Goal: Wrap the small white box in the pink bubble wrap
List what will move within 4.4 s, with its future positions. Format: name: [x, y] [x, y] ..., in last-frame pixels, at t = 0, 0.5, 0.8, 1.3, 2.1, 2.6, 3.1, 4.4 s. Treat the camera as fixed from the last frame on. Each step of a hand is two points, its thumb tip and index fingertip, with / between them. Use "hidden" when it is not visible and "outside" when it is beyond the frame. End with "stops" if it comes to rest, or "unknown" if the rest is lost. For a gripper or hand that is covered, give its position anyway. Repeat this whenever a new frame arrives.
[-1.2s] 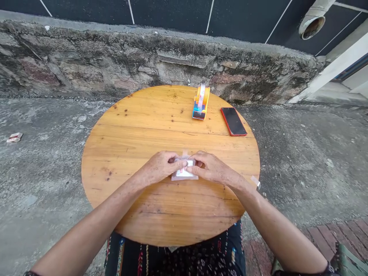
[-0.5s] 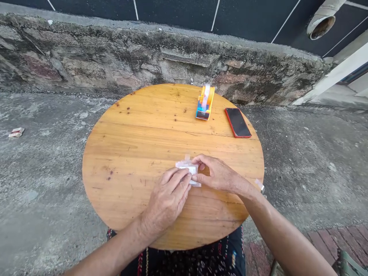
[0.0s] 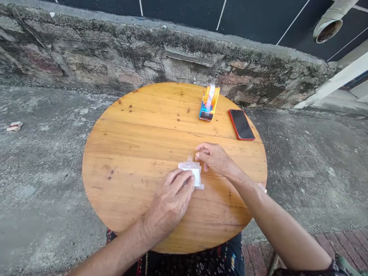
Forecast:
left hand: [190, 187]/[197, 178] [190, 187]/[198, 178] [190, 187]/[198, 178] [190, 187]/[198, 178] [190, 186]/[198, 178] [191, 186]/[197, 180] [192, 187]/[198, 183] [174, 199]/[171, 182]
right hand: [198, 156]/[196, 153] [193, 156]/[191, 150] [194, 157]/[192, 158] [193, 158]/[193, 163] [193, 166]/[191, 175] [201, 176]/[189, 173] [200, 175]/[191, 175] [210, 204]/[207, 192]

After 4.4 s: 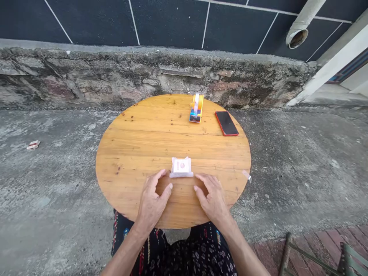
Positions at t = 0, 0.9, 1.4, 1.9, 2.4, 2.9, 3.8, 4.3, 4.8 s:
small white box: [181, 166] [181, 166] [180, 163] [178, 163] [179, 164] [181, 170] [182, 174] [184, 180] [184, 178]
left hand: [169, 184]/[166, 172] [174, 175]/[173, 166] [171, 176]/[171, 166] [174, 179]/[176, 163] [173, 179]/[179, 165] [176, 179]/[180, 173] [178, 179]/[179, 170] [175, 190]/[181, 184] [175, 188]/[181, 182]
right hand: [198, 186]/[195, 177] [194, 173]/[192, 168] [184, 161]/[181, 157] [182, 158]/[180, 160] [183, 153]/[182, 156] [181, 145]/[182, 149] [184, 132]/[186, 136] [187, 127]/[188, 131] [187, 125]/[187, 130]

